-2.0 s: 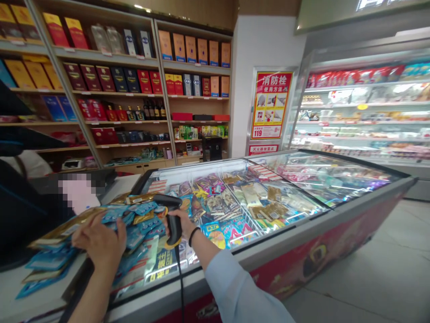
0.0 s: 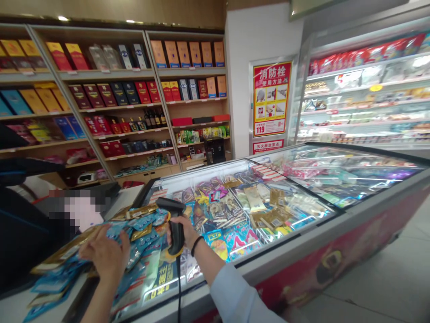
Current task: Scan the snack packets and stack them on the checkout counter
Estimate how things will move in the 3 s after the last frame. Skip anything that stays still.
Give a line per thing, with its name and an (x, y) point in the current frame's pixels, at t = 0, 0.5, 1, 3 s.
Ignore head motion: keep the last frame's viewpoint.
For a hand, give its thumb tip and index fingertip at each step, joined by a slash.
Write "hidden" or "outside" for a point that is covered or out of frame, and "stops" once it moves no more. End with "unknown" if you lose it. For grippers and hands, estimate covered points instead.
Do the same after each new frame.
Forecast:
black and yellow barcode scanner: (175, 223) (256, 186) (277, 188) (273, 192)
left hand: (126, 230)/(114, 223) (193, 191)/(184, 184) (223, 190)/(221, 187) unknown
right hand: (172, 217)/(169, 224) (253, 183)/(247, 184) (276, 186)/(272, 187) (270, 189)/(268, 191)

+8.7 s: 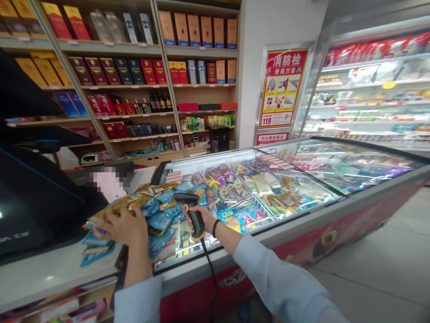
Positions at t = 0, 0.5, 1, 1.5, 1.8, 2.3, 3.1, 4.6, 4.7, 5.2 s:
black and yellow barcode scanner: (193, 214) (200, 209) (256, 188) (287, 187) stops
gold snack packet: (107, 213) (131, 202) hidden hidden hidden hidden hidden hidden hidden hidden
small blue snack packet: (219, 181) (219, 181) (219, 181) (219, 181) hidden hidden hidden (227, 187) stops
left hand: (135, 209)/(131, 205) (142, 208)/(130, 194) (200, 175)/(193, 167) (229, 184)/(226, 177) (231, 185)/(225, 179) (231, 182)/(228, 182) (228, 186)/(229, 181) (232, 185)/(226, 184) (231, 185)/(227, 184) (236, 187)/(228, 184)
right hand: (187, 206)/(183, 217) (196, 203)/(196, 213) (254, 183)/(252, 189) (285, 185)/(279, 185) stops

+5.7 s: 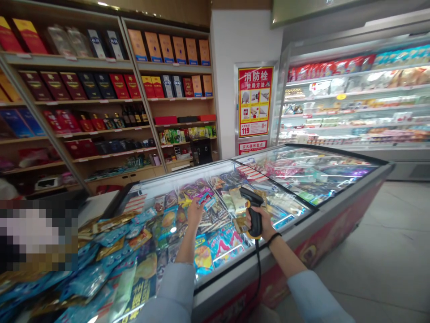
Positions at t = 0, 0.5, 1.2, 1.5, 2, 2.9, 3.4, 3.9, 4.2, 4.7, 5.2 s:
black and yellow barcode scanner: (254, 210) (247, 216) (251, 212) (250, 212) (250, 213) (196, 223) (142, 251) (147, 250) (148, 249) (149, 250) (151, 246)
small blue snack packet: (205, 198) (196, 189) (193, 186) (193, 186) (193, 186) (112, 216) (42, 261) (50, 257) (79, 246) hidden hidden
left hand: (203, 202)/(201, 199) (199, 191)/(195, 186) (193, 192)/(187, 186) (193, 192)/(189, 186) (191, 191)/(186, 186) (108, 227)/(112, 220) (27, 269)/(23, 262) (43, 271)/(37, 261) (47, 269)/(53, 263) (43, 272)/(50, 265) (44, 271)/(50, 265)
right hand: (252, 207)/(248, 207) (241, 215)/(243, 214) (249, 209)/(242, 208) (248, 209)/(242, 208) (245, 210)/(242, 210) (192, 224)/(189, 225) (138, 246)/(138, 263) (143, 245)/(141, 263) (144, 245)/(142, 262) (143, 245)/(141, 263) (145, 244)/(143, 258)

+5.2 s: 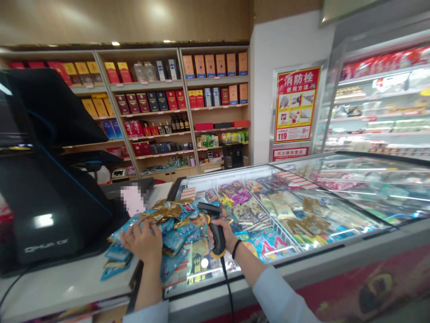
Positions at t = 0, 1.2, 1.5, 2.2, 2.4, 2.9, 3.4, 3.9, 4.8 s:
black and yellow barcode scanner: (215, 225) (214, 226) (214, 223) (284, 211) (306, 210) (344, 209) stops
right hand: (211, 222)/(210, 233) (211, 221)/(209, 233) (211, 220)/(209, 230) (282, 205)/(278, 209) (307, 208)/(298, 209) (345, 205)/(337, 209) (345, 207)/(338, 213) (343, 207)/(337, 212) (345, 207)/(337, 209)

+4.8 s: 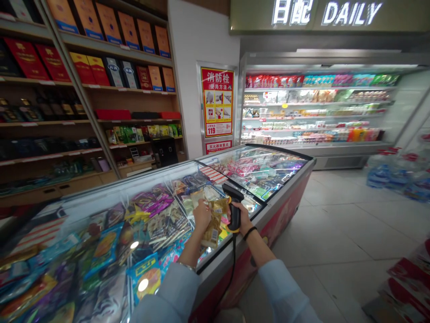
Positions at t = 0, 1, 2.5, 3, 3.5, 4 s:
black and yellow barcode scanner: (234, 205) (218, 217) hidden (155, 231) outside outside
gold snack packet: (210, 207) (171, 188) (117, 203) (64, 223) outside outside
left hand: (209, 208)/(206, 201) (159, 195)/(160, 191) (101, 215)/(104, 207) (38, 242)/(44, 229) unknown
right hand: (233, 202)/(229, 204) (215, 215)/(212, 215) unknown

